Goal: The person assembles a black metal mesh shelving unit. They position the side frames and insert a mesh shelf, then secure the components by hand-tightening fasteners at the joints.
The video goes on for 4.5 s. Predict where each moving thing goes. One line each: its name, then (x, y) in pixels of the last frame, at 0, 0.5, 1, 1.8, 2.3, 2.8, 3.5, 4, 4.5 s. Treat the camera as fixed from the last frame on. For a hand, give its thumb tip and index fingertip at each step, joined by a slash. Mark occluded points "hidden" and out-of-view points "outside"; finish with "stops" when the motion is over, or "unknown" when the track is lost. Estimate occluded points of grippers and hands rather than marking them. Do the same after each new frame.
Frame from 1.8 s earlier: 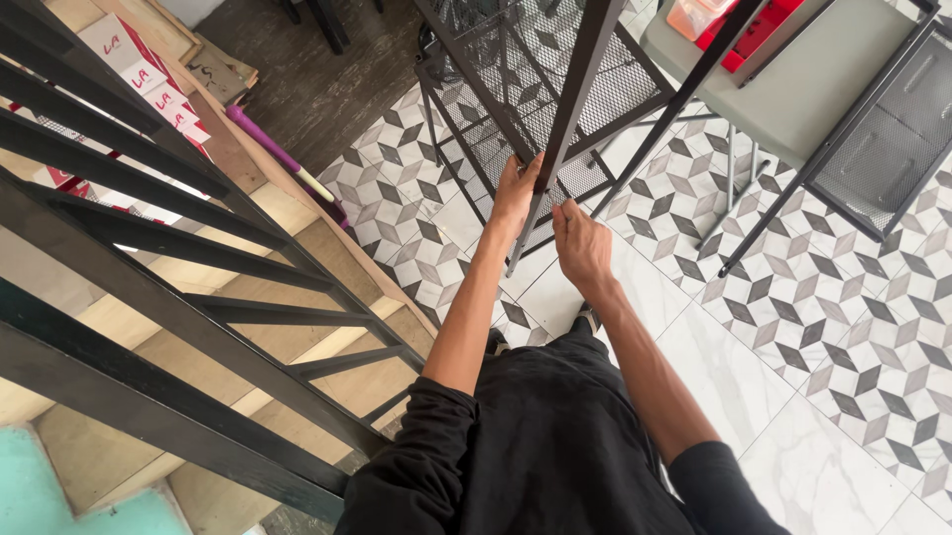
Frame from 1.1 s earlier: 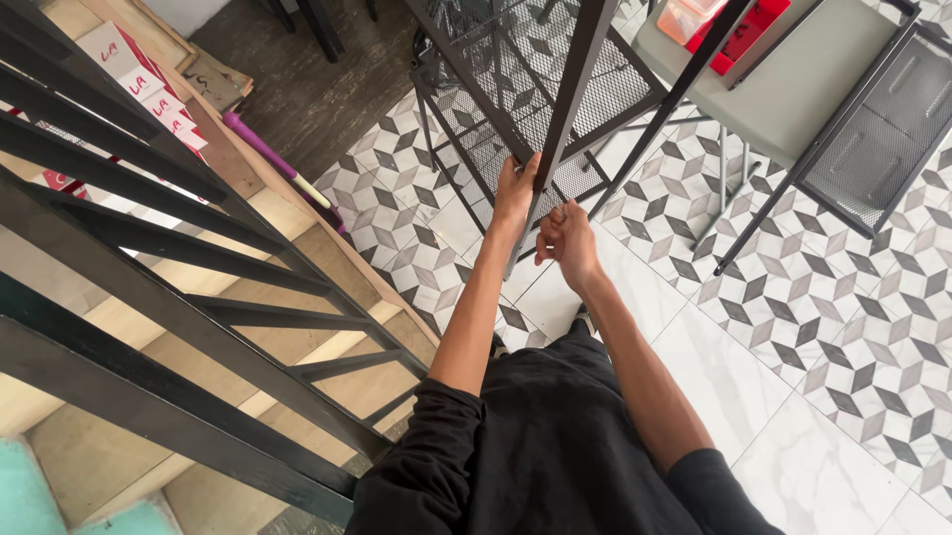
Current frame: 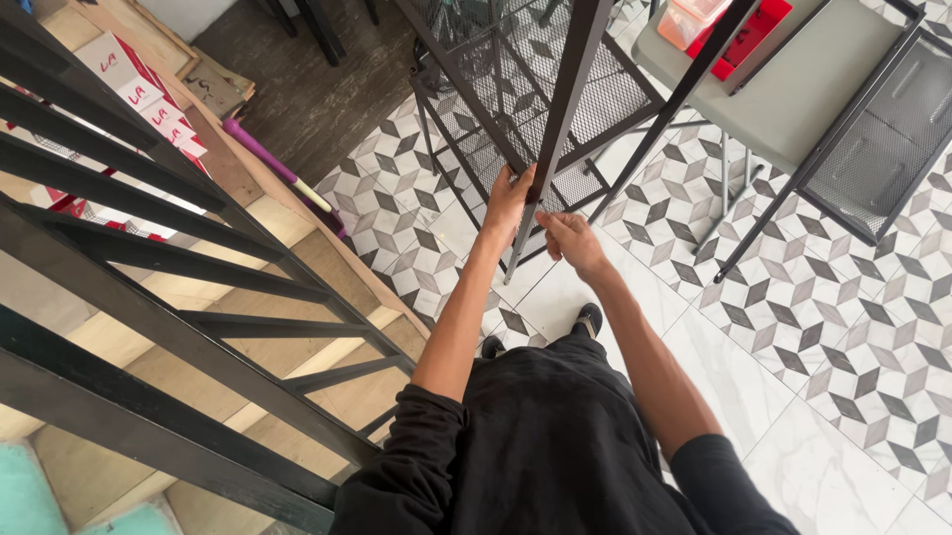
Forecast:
right hand: (541, 210)/(557, 238) (541, 208)/(552, 231) (555, 203)/(559, 231) (546, 209)/(550, 233) (561, 206)/(560, 228) (551, 202)/(556, 221) (554, 208)/(554, 230) (541, 215)/(555, 244) (556, 215)/(560, 244)

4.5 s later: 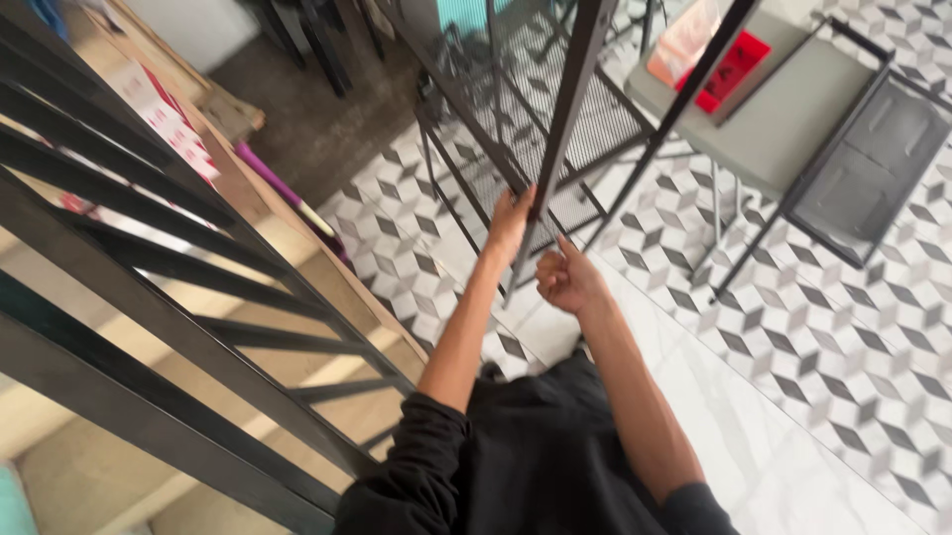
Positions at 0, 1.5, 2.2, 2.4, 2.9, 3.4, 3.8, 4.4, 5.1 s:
small flat silver wrench: (516, 199) (514, 199) (508, 203) (505, 202) (495, 198) stops

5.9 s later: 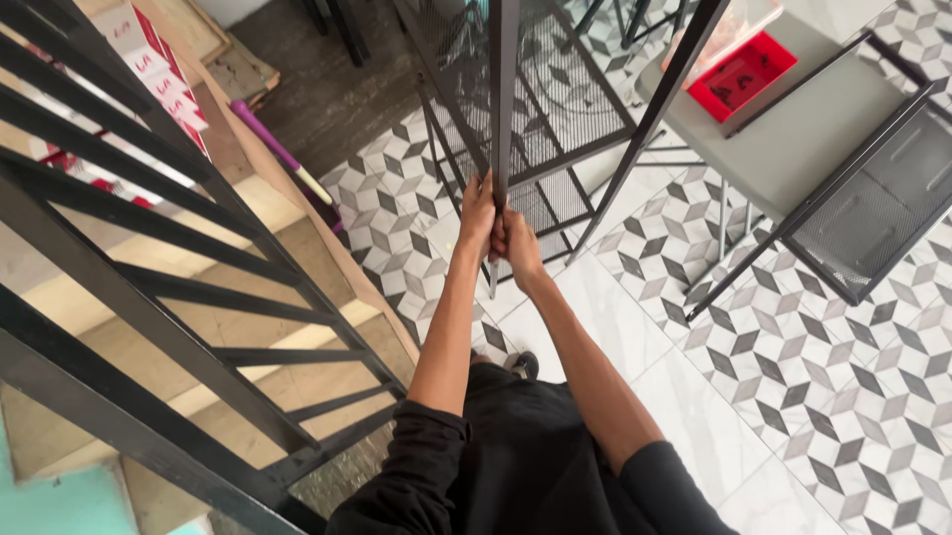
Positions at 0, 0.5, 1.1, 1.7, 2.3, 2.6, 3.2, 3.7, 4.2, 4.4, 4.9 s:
black metal mesh shelving unit: (527, 107) (531, 154) (517, 203) (517, 203) (517, 203) (517, 203) (517, 203) (517, 203) (522, 114) (524, 106) (514, 102)
small metal hex key: hidden hidden hidden (537, 341) (523, 341) (519, 339) hidden hidden (506, 247) (519, 232) (519, 237)
small flat silver wrench: hidden hidden (529, 322) (529, 322) (499, 324) (502, 318) (501, 327) (438, 242) (497, 240) (499, 238) (507, 234)
left hand: (488, 172)/(498, 186) (477, 168)/(491, 183) (471, 310)/(470, 310) (521, 336)/(518, 333) (504, 321)/(502, 320) (510, 316)/(504, 314) (515, 329)/(511, 332) (448, 234)/(456, 236) (504, 182)/(508, 203) (508, 184)/(517, 195) (508, 177)/(521, 193)
right hand: (511, 207)/(506, 234) (636, 298)/(629, 306) (608, 349)/(599, 354) (546, 345)/(545, 342) (529, 340)/(526, 331) (522, 339)/(520, 336) (518, 335)/(511, 338) (521, 295)/(515, 287) (527, 241)/(522, 244) (523, 234)/(519, 238) (522, 231)/(516, 237)

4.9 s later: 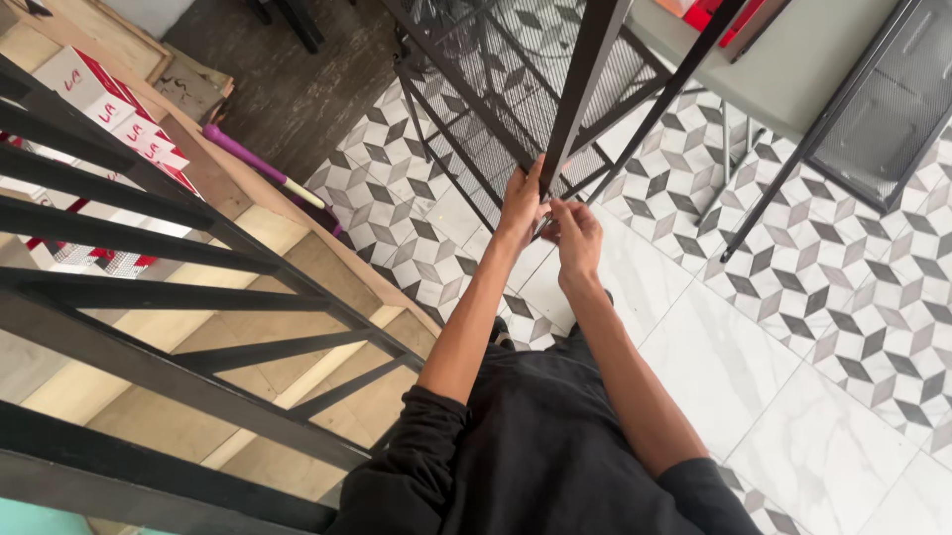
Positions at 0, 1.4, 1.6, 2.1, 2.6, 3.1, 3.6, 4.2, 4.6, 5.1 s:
small metal hex key: (556, 207) (552, 204) (562, 197) (561, 192) (541, 201) (556, 201) (563, 184) (562, 193) (547, 208) (555, 199)
right hand: (559, 201)/(553, 208) (570, 196)/(554, 206) (576, 188)/(577, 179) (561, 189)/(566, 193) (559, 197)/(550, 197) (555, 213)/(546, 212) (571, 184)/(579, 171) (570, 191)/(558, 206) (546, 213)/(531, 221) (575, 201)/(562, 197)

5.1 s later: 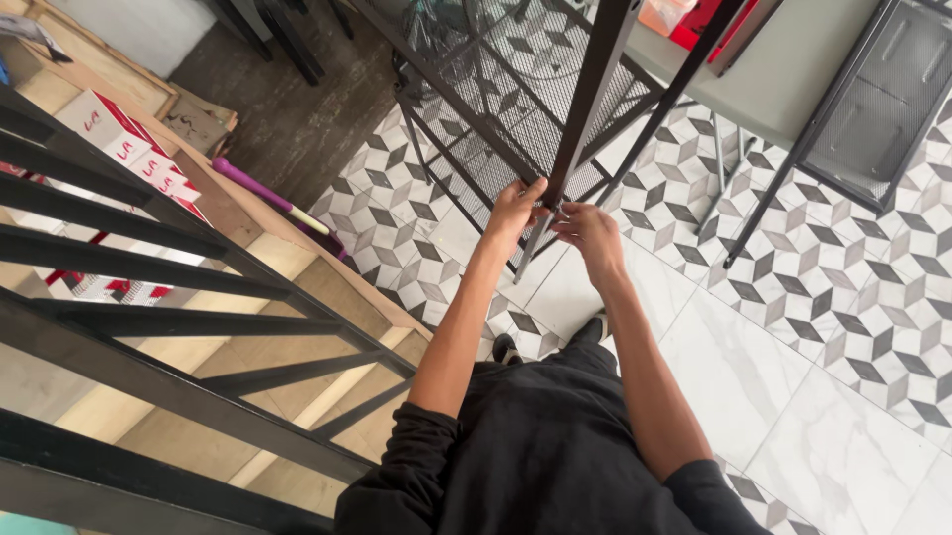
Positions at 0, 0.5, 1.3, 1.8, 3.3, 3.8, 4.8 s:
small metal hex key: (559, 213) (572, 214) (552, 223) (554, 231) (562, 216) (567, 218) (569, 224)
left hand: (545, 183)/(544, 194) (544, 181)/(543, 193) (543, 187)/(545, 190) (539, 197)/(543, 191) (548, 213)/(542, 196) (553, 212)/(546, 197) (562, 210)/(546, 198)
right hand: (579, 213)/(567, 210) (566, 212)/(572, 202) (554, 236)/(554, 232) (568, 228)/(560, 226) (577, 220)/(571, 227) (573, 222)/(581, 236) (564, 230)/(582, 245)

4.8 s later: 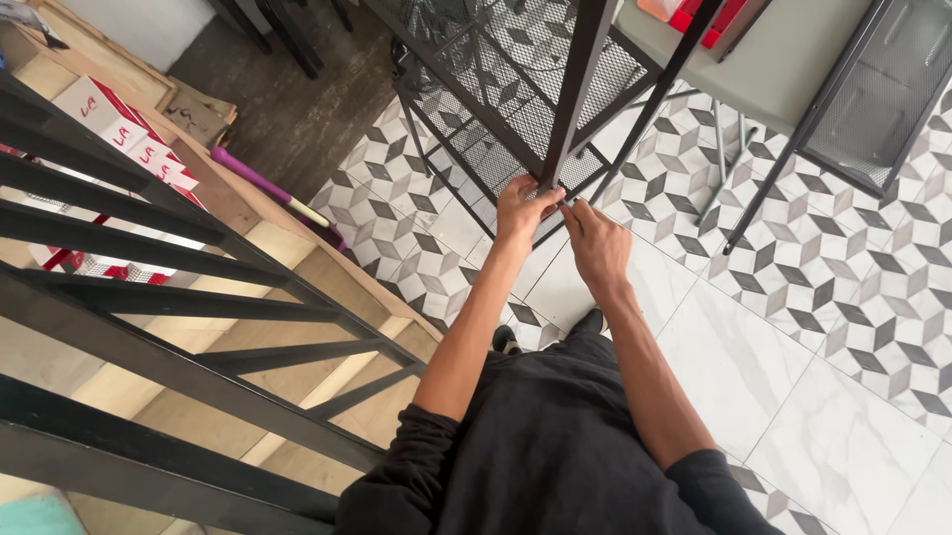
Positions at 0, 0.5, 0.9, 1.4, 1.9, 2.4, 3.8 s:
left hand: (558, 187)/(543, 175) (557, 186)/(540, 171) (553, 187)/(540, 174) (554, 185)/(542, 172) (555, 185)/(541, 173) (552, 183)/(538, 172) (533, 176)/(542, 178)
right hand: (560, 206)/(578, 222) (577, 193)/(576, 214) (568, 197)/(572, 220) (566, 206)/(568, 224) (575, 198)/(581, 230) (560, 207)/(576, 219) (551, 191)/(568, 194)

